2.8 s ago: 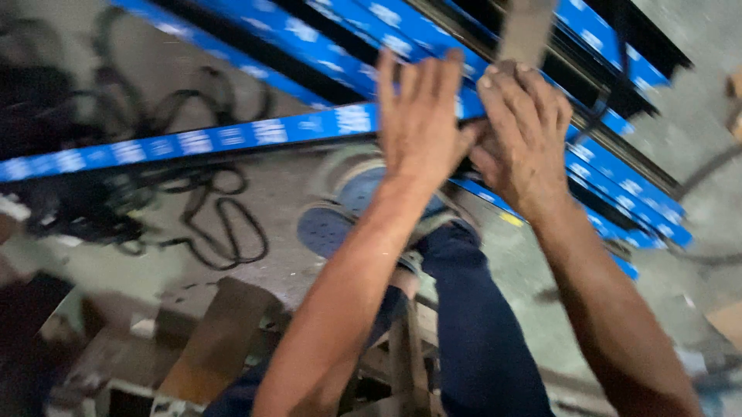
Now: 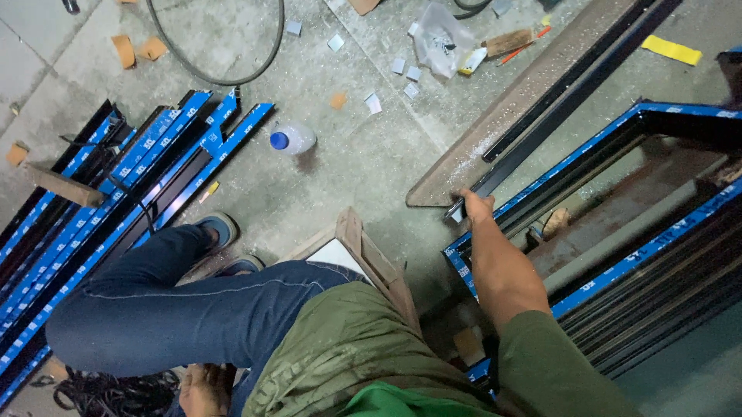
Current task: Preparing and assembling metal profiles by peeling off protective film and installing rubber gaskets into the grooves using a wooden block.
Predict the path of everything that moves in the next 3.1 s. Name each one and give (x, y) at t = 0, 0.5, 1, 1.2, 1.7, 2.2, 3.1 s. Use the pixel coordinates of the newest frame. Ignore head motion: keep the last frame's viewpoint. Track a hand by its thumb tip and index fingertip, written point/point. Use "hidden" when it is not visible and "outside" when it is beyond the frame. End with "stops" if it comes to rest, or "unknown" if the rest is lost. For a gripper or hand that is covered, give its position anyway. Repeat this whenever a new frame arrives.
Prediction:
black metal profile with blue film: (574, 102) (559, 107) (537, 97) (544, 105) stops
left hand: (190, 367)/(197, 371) (193, 374)/(194, 370) (193, 372)/(193, 370) (208, 372)/(202, 377) (203, 366)/(199, 376) (209, 358)/(198, 355) (223, 323)/(231, 316)
right hand: (461, 190)/(488, 197) (447, 184)/(473, 190) (421, 160)/(440, 170) (430, 188)/(453, 197) (451, 201)/(454, 200) (392, 201)/(394, 187) (115, 217)/(112, 201)

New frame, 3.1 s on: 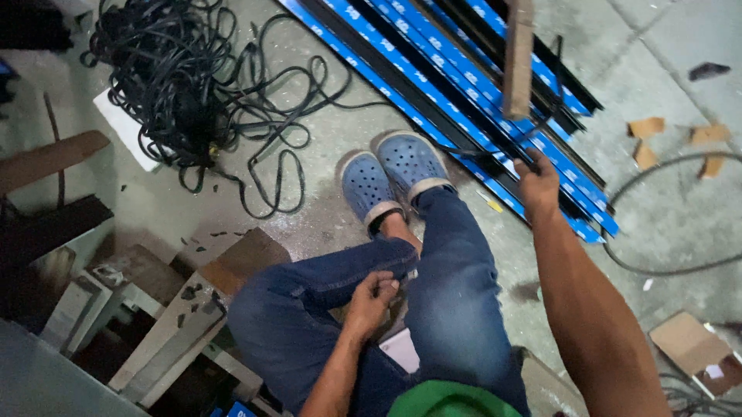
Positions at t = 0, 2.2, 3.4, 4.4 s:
black metal profile with blue film: (539, 52) (539, 52) (520, 28) (528, 24)
wooden block: (518, 58) (609, 258) (516, 239) (516, 239)
left hand: (395, 284)/(392, 278) (323, 353)/(333, 345) (402, 279)/(397, 279) (404, 283)/(401, 282)
right hand: (517, 164)/(528, 151) (576, 265)/(565, 264) (588, 109)/(613, 109) (619, 107)/(634, 99)

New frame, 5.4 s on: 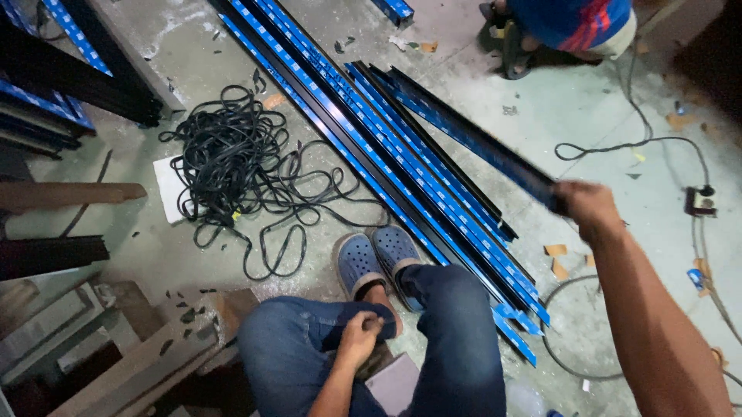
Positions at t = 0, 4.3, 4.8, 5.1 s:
black metal profile with blue film: (475, 139) (116, 181) (291, 231) (322, 263)
left hand: (381, 321)/(377, 318) (377, 296)/(378, 293) (222, 294)/(259, 250) (250, 249)/(276, 235)
right hand: (553, 187)/(555, 192) outside/(25, 151) (375, 204)/(388, 193) (387, 340)/(392, 317)

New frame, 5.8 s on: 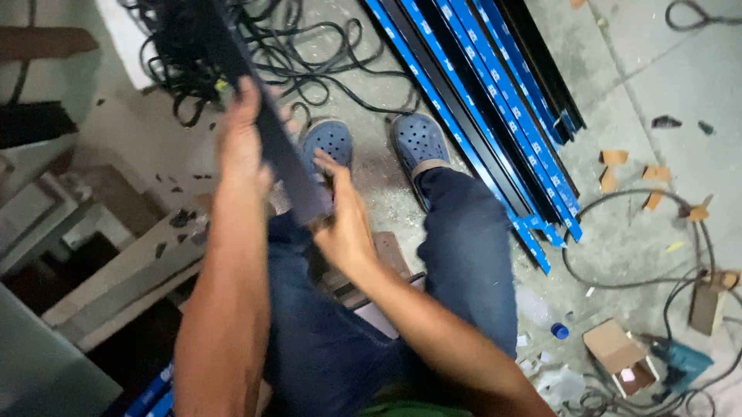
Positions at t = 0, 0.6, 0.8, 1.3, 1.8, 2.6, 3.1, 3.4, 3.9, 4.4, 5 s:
black metal profile with blue film: (257, 104) (223, 105) (214, 97) (195, 107) (187, 92) (252, 85) (220, 122) (268, 185) (285, 194) (284, 185) (283, 183)
long tangled black rubber gasket: (220, 41) (240, 49) (248, 57) (246, 45) (177, 26) (167, 17) (88, 76) (202, 135) (265, 142) (262, 131) (262, 127)
left hand: (250, 81)/(268, 92) (205, 87)/(232, 99) (195, 84)/(222, 95) (174, 85)/(204, 92) (175, 80)/(215, 90) (258, 94)/(267, 72) (236, 138)/(253, 135) (259, 186)/(282, 178) (274, 193)/(289, 183) stops
right hand: (301, 215)/(315, 161) (410, 121)/(417, 107) (391, 125)/(396, 103) (338, 83)/(337, 83) (248, 130)/(228, 118) outside (709, 162)/(630, 35) (378, 333)/(377, 323) (358, 337)/(360, 335) (365, 330)/(366, 332) (360, 331)/(360, 336)

